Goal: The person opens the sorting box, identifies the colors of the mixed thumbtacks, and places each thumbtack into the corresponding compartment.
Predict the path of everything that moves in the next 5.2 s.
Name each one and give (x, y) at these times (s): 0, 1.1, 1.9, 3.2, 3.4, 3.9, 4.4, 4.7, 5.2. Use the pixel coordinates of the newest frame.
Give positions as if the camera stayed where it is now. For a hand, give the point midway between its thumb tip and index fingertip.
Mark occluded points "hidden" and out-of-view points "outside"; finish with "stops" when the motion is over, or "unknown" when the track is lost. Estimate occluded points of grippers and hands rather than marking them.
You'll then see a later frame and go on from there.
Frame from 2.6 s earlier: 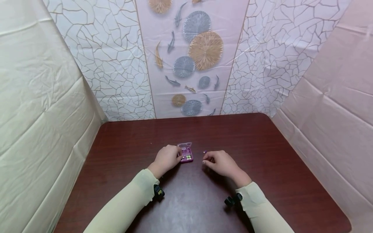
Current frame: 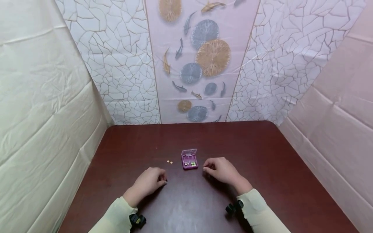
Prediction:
black thumbtack: (163, 177) (170, 171) (187, 164) stops
left hand: (170, 180) (175, 172) (191, 162) (194, 164) (194, 165) (193, 164) (179, 164) (171, 172) (170, 181)

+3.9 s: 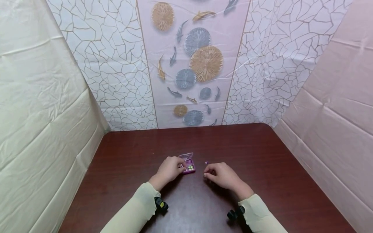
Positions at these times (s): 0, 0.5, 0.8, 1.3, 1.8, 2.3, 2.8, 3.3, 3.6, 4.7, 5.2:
black thumbtack: (162, 185) (162, 185) (162, 185) (162, 185) (165, 185) (167, 183) (166, 187) (166, 187) (167, 186) (183, 168) (183, 169)
left hand: (190, 167) (176, 167) (168, 176) (167, 184) (168, 183) (171, 182) (171, 186) (170, 186) (170, 185) (188, 167) (188, 168)

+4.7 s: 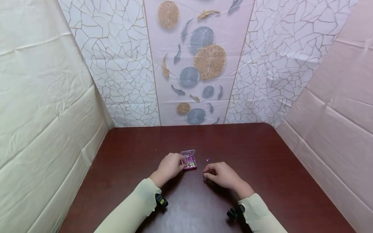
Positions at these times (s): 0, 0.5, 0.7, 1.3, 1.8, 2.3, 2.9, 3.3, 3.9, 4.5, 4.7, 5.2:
purple thumbtack: (207, 160) (207, 160) (207, 160) (207, 160) (207, 160) (207, 159) (207, 159) (205, 159) (194, 155) (189, 157) stops
left hand: (190, 164) (190, 165) (190, 165) (189, 163) (177, 167) (173, 172) (171, 175) (172, 176) (173, 177) stops
right hand: (207, 173) (208, 174) (208, 173) (210, 172) (215, 161) (211, 158) (210, 159) (209, 158) (198, 155) (193, 156) stops

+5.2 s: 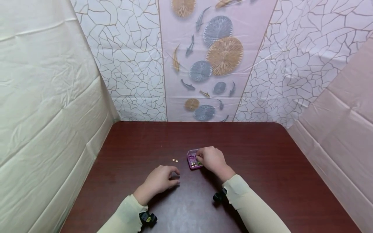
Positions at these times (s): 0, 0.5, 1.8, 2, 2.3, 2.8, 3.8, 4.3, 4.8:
purple thumbtack: hidden hidden (216, 160) (216, 160) (217, 161) (217, 160) (206, 157) (200, 155) (200, 156)
right hand: (200, 156) (200, 156) (220, 159) stops

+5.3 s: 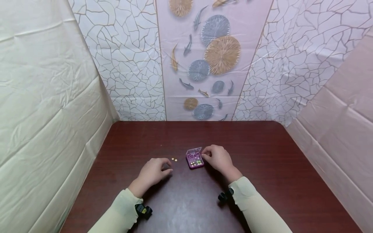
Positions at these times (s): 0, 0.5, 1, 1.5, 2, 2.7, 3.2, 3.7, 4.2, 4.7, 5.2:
yellow thumbtack: (173, 159) (173, 159) (173, 158) (174, 158) (188, 158) (193, 156) (193, 156) stops
yellow thumbtack: (176, 160) (176, 160) (176, 160) (176, 160) (176, 160) (176, 160) (176, 160) (176, 160) (176, 160) (178, 161) (183, 156)
left hand: (176, 168) (175, 159) (177, 158) (179, 158) (192, 159) (197, 156) (197, 156) (195, 155) (181, 156) (182, 159) (187, 156)
right hand: (206, 154) (208, 155) (210, 155) (211, 157) (208, 162) (207, 168) (208, 169) (207, 169) (208, 167) (214, 162) (213, 163)

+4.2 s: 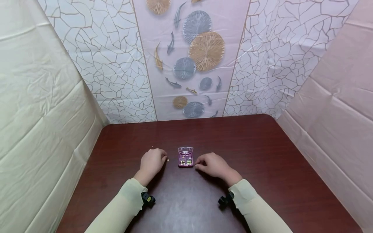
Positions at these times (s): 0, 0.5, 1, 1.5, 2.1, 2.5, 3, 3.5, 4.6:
yellow thumbtack: (168, 160) (169, 161) (173, 156) (181, 155) stops
left hand: (172, 155) (173, 159) (177, 156) (185, 155) (186, 155) (181, 151) (184, 144) (185, 147) (183, 154)
right hand: (199, 165) (204, 160) (204, 160) (205, 161) (205, 161) (205, 161) (201, 162) (197, 161) (194, 163)

